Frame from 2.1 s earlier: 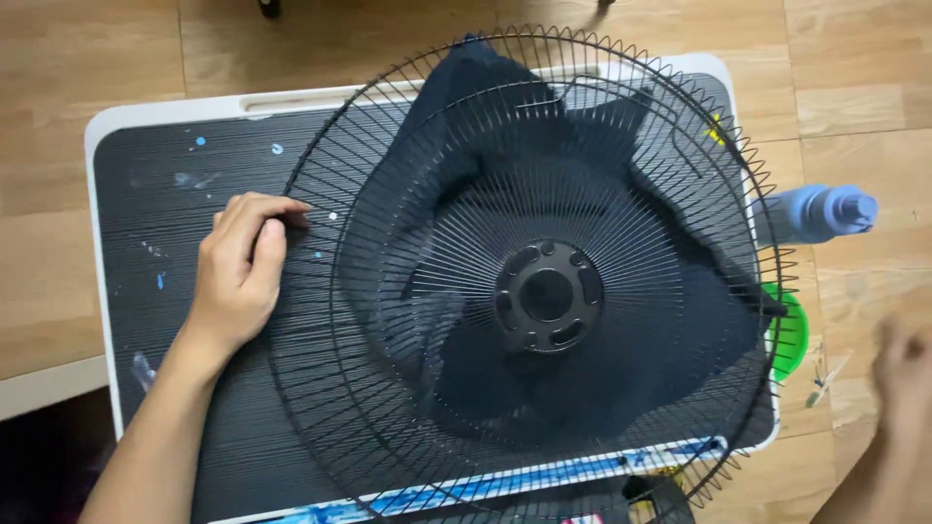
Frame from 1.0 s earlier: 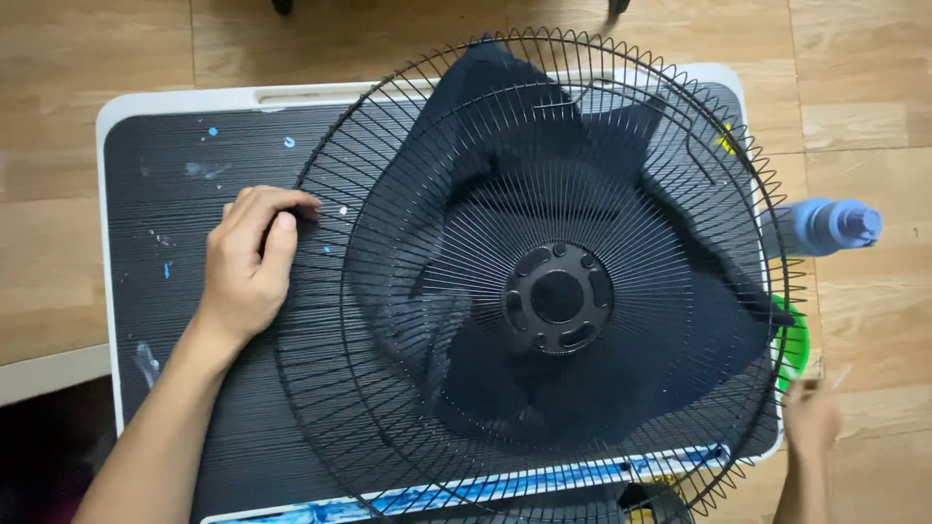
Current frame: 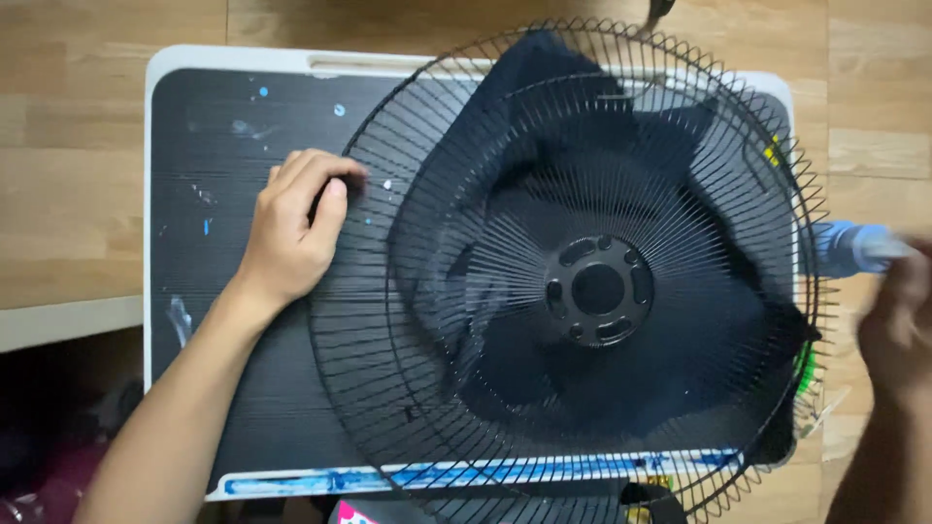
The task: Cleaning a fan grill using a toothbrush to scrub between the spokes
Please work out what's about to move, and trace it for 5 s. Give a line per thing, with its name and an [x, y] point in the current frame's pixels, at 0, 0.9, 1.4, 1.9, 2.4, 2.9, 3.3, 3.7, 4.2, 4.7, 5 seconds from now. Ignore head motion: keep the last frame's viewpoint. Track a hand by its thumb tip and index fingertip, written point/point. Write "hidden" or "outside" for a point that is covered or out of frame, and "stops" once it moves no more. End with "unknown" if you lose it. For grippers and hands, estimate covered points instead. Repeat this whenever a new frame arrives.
white toothbrush: [888, 250] [582, 189] [563, 173] [538, 201] [523, 264] [540, 277] [546, 319] [577, 237] [555, 296] [556, 292] [539, 297]
right hand: [914, 258]/[882, 247] [606, 114]/[646, 155] [588, 116]/[614, 147] [570, 133]/[596, 179] [554, 173]/[591, 210] [559, 185]/[605, 198] [531, 241]/[590, 238] [557, 179]/[616, 187] [548, 205]/[591, 219] [552, 208]/[591, 215] [545, 209]/[579, 222]

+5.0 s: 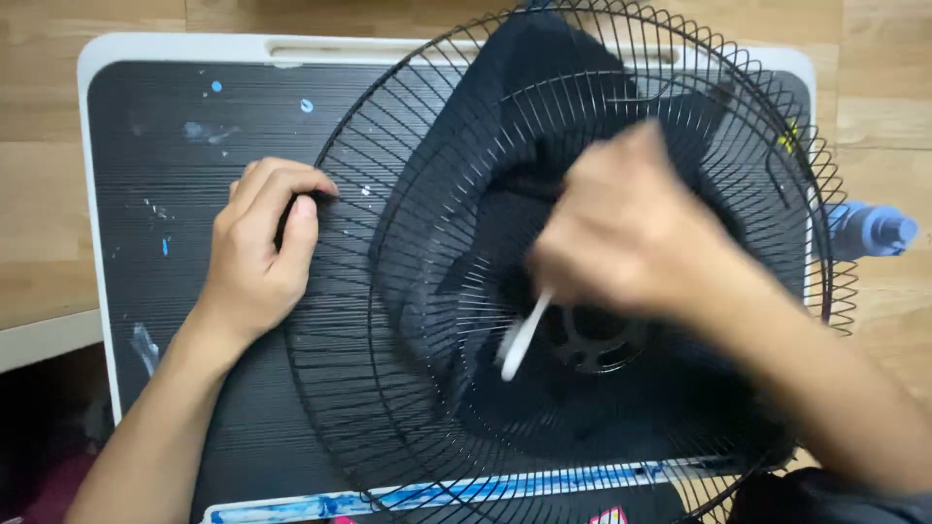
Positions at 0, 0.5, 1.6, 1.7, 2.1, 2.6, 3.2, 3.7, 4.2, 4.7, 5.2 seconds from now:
white toothbrush: [533, 322] [564, 223] [512, 318] [559, 195] [528, 227] [547, 183] [532, 206] [497, 277] [534, 200] [557, 182] [533, 293]
right hand: [539, 222]/[578, 235] [542, 180]/[577, 191] [507, 215]/[556, 235] [550, 134]/[594, 161] [572, 128]/[621, 167] [569, 108]/[609, 147] [543, 141]/[594, 144] [535, 170]/[582, 180] [582, 125]/[624, 139] [576, 118]/[624, 147] [529, 213]/[580, 213]

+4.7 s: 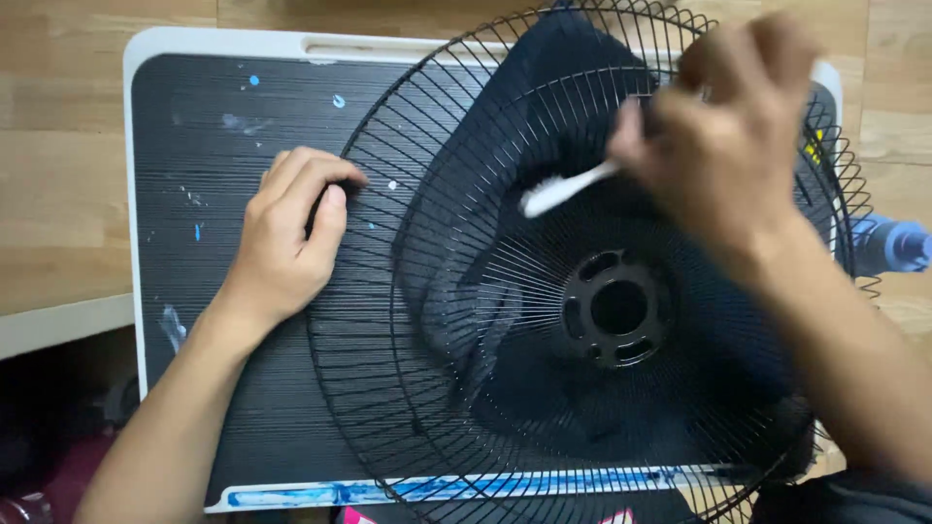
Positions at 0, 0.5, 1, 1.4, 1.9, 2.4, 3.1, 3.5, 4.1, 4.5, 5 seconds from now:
white toothbrush: [582, 180] [555, 289] [550, 356] [554, 310] [545, 380] [575, 324] [556, 249] [549, 226] [545, 224] [534, 349] [535, 274]
black wire fan grill: [599, 288] [603, 287] [603, 292] [597, 290] [597, 290] [601, 289] [617, 307] [610, 303] [603, 297] stops
left hand: [336, 189]/[360, 186] [339, 189]/[360, 184] [336, 187]/[360, 184] [334, 188]/[359, 187] [334, 188]/[361, 187] [335, 187]/[362, 187] [433, 305]/[443, 270] [463, 338]/[468, 270] [463, 329]/[465, 228] stops
right hand: [604, 119]/[651, 148] [554, 210]/[605, 212] [543, 268]/[581, 271] [535, 247]/[572, 256] [522, 309]/[567, 288] [533, 263]/[587, 250] [561, 175]/[629, 202] [586, 153]/[630, 198] [583, 159]/[625, 203] [543, 254]/[600, 272] [566, 202]/[617, 239]

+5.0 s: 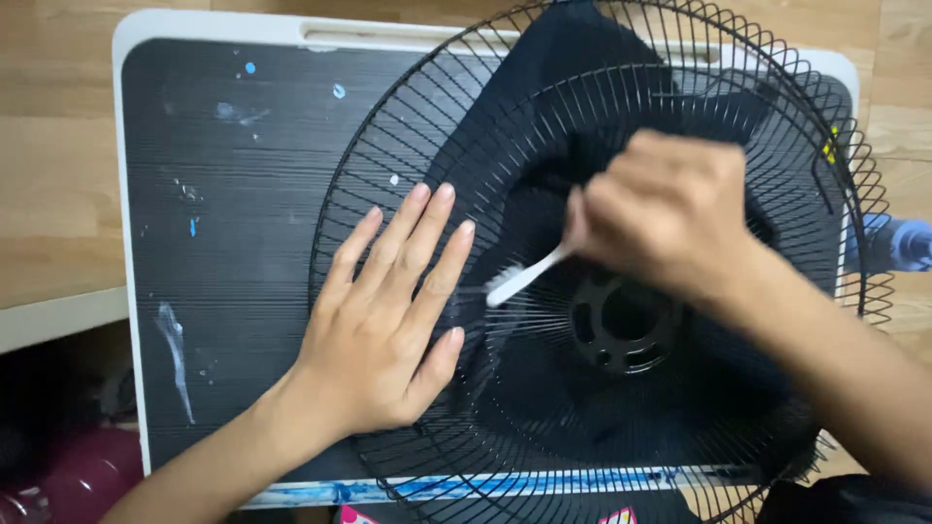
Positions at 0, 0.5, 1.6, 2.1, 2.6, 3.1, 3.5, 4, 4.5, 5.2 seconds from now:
white toothbrush: [536, 271] [534, 316] [513, 345] [575, 188] [517, 301] [494, 282] [494, 311] [470, 286] [506, 190] [500, 203]
black wire fan grill: [607, 293] [606, 294] [599, 293] [601, 303] [602, 298] [601, 299] [602, 303] [600, 311] [606, 300] [615, 290]
left hand: [462, 329]/[470, 228] [464, 333]/[472, 232] [460, 337]/[464, 232] [460, 338]/[459, 232] [458, 337]/[457, 232] [438, 355]/[429, 219] [347, 307]/[409, 216] [385, 359]/[419, 213] [409, 378]/[434, 216] [418, 373]/[430, 213]
right hand: [568, 197]/[621, 235] [546, 241]/[603, 266] [534, 243]/[575, 267] [633, 130]/[663, 189] [541, 216]/[602, 246] [551, 195]/[597, 243] [540, 221]/[593, 270] [530, 191]/[567, 243] [556, 142]/[585, 204] [548, 151]/[583, 202]

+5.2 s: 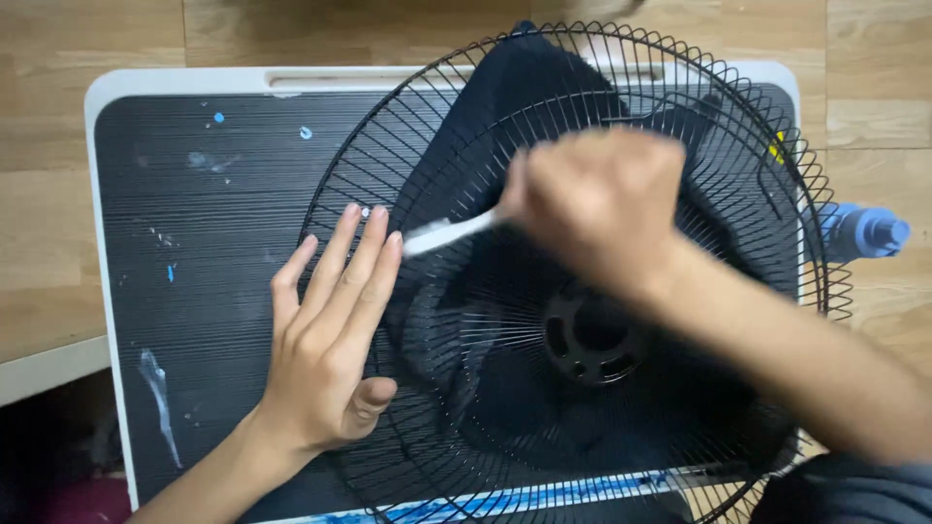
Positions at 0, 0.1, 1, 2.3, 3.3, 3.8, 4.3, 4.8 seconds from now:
white toothbrush: [467, 229] [439, 401] [458, 357] [457, 317] [463, 256] [555, 128] [478, 252] [589, 98]
left hand: [392, 402]/[400, 243] [394, 401]/[401, 243] [413, 345]/[403, 243] [389, 322]/[403, 246] [380, 327]/[383, 230] [386, 330]/[385, 226] [384, 332]/[384, 230] [392, 327]/[391, 223]
right hand: [508, 177]/[546, 222] [448, 308]/[501, 319] [470, 276]/[527, 291] [512, 215]/[555, 261] [559, 177]/[568, 230] [626, 104]/[630, 165] [563, 161]/[585, 221] [664, 63]/[673, 112]

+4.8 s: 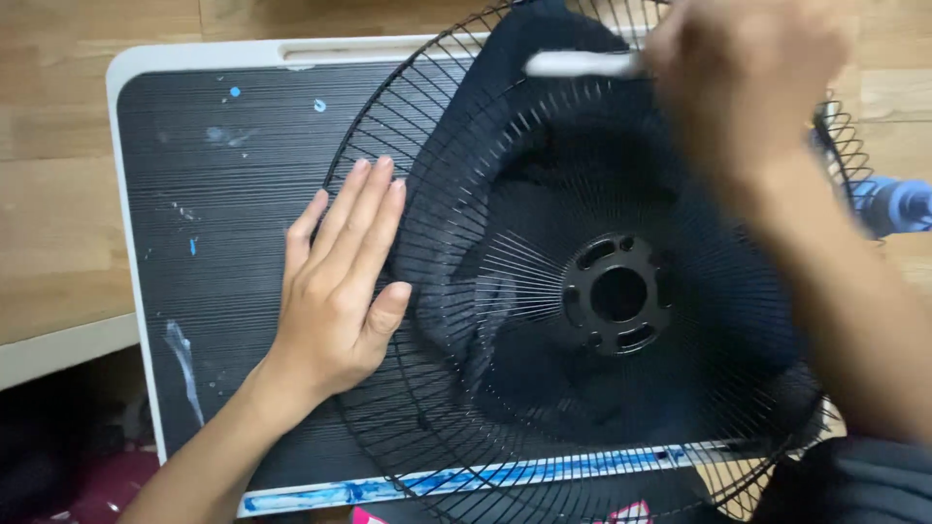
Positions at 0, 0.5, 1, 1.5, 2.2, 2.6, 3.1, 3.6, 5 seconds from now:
white toothbrush: [601, 64] [594, 78] [529, 170] [589, 111] [595, 175] [614, 168] [568, 188] [598, 239] [631, 284]
black wire fan grill: [601, 272] [602, 275] [603, 284] [605, 278] [606, 277] [609, 281] [611, 282] [622, 313] [614, 300]
left hand: [404, 291]/[401, 190] [408, 291]/[402, 190] [406, 293]/[404, 195] [411, 292]/[407, 195] [413, 292]/[408, 193] [416, 290]/[413, 194] [433, 293]/[443, 213] [507, 390]/[454, 279] unknown
right hand: [681, 23]/[689, 75] [661, 39]/[675, 94] [634, 80]/[645, 141] [681, 45]/[711, 98] [652, 72]/[666, 108] [659, 96]/[669, 120] [623, 105]/[639, 139] [672, 192]/[690, 237] [693, 222]/[713, 273]

